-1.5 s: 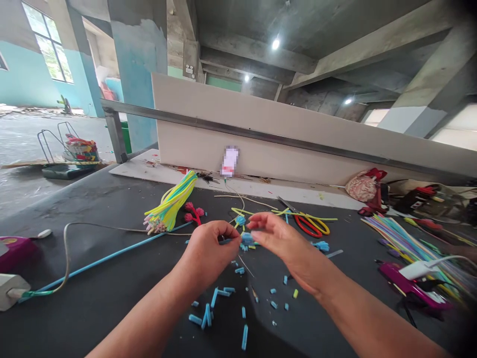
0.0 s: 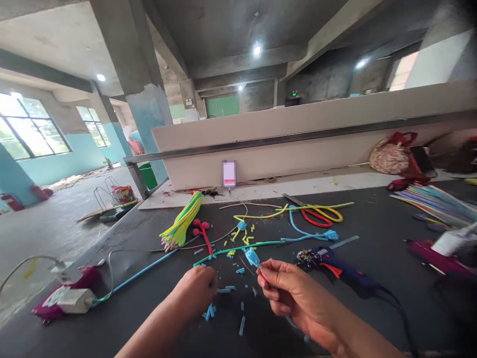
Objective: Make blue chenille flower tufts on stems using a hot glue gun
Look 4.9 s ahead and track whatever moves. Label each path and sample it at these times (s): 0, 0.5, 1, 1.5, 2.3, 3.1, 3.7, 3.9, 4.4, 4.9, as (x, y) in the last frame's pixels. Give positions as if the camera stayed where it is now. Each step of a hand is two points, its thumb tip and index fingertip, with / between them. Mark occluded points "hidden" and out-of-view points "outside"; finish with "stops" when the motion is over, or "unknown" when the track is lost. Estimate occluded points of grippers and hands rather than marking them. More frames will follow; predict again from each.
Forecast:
blue chenille flower tuft on stem: (253, 259) (256, 254) (254, 260) (254, 263) (254, 268) (258, 265) (260, 263) (258, 264) (256, 270) (255, 272)
left hand: (210, 290)/(213, 294) (237, 255)/(233, 254) (248, 256)/(247, 259) (249, 259)/(246, 258) (254, 254)/(248, 256) (217, 291)/(225, 294) unknown
right hand: (261, 269)/(266, 276) (262, 263)/(267, 272) (259, 268)/(265, 280) (258, 271)/(263, 278) (258, 266)/(270, 283) (264, 266)/(275, 283) (267, 267)/(272, 284) (265, 269)/(269, 284) (262, 273)/(266, 287) (259, 275)/(264, 288)

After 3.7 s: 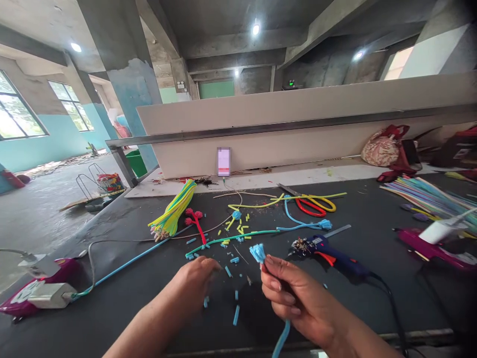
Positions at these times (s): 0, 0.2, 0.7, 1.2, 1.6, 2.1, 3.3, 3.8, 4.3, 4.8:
blue chenille flower tuft on stem: (258, 254) (256, 255) (253, 260) (252, 262) (253, 262) (254, 263) (251, 269) (255, 269) (264, 257) (254, 260)
right hand: (265, 257)/(270, 275) (263, 260)/(267, 275) (260, 263)/(264, 278) (257, 266)/(261, 278) (258, 269)/(262, 275) (257, 264)/(266, 279) (254, 273)/(261, 286) (260, 271)/(259, 268) (271, 256)/(268, 263) (260, 259)/(254, 267)

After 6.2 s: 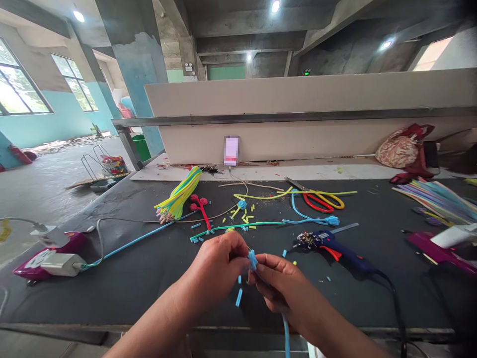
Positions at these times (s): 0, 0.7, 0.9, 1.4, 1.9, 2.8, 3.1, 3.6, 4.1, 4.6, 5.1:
blue chenille flower tuft on stem: (253, 260) (254, 260) (256, 260) (257, 263) (255, 266) (259, 268) (268, 275) (272, 263) (265, 248) (264, 250) (260, 254)
short blue chenille piece: (197, 284) (197, 284) (197, 284) (197, 284) (197, 284) (197, 284) (197, 284) (197, 284) (200, 284) (232, 266) (256, 252)
left hand: (243, 262)/(245, 262) (245, 255)/(246, 259) (248, 255)/(249, 257) (251, 255)/(249, 263) (251, 254)/(253, 261) (258, 280)/(269, 273) (259, 289)/(266, 246) (192, 257)/(196, 253) (197, 283)/(200, 290) (233, 265)/(233, 264) (254, 253)/(257, 261)
right hand: (253, 262)/(250, 272) (253, 261)/(256, 282) (254, 261)/(256, 280) (253, 267)/(256, 280) (256, 261)/(256, 283) (263, 269)/(255, 270) (276, 274)/(265, 278) (280, 264)/(260, 264) (270, 248)/(256, 246) (267, 252)/(259, 247) (263, 257)/(261, 253)

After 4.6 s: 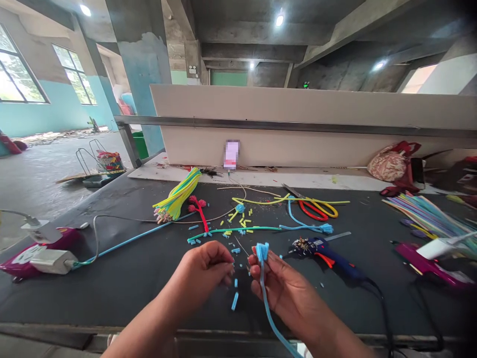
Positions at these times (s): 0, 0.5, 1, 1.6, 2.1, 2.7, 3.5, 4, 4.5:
blue chenille flower tuft on stem: (262, 254) (258, 258) (256, 264) (257, 257) (255, 260) (218, 203) (223, 207) stops
short blue chenille piece: (231, 268) (255, 256) hidden hidden hidden hidden hidden hidden hidden
left hand: (232, 267)/(231, 267) (252, 257)/(255, 265) (251, 259)/(253, 264) (256, 264)/(255, 245) (262, 266)/(258, 262) (218, 202)/(220, 198) (225, 210)/(226, 206) (223, 209)/(222, 205) (224, 211)/(225, 202)
right hand: (265, 256)/(257, 251) (261, 261)/(259, 256) (258, 263)/(255, 262) (259, 263)/(256, 262) (251, 265)/(253, 271) (224, 202)/(222, 207) (226, 210)/(228, 214) (229, 213)/(226, 213) (229, 211)/(229, 213)

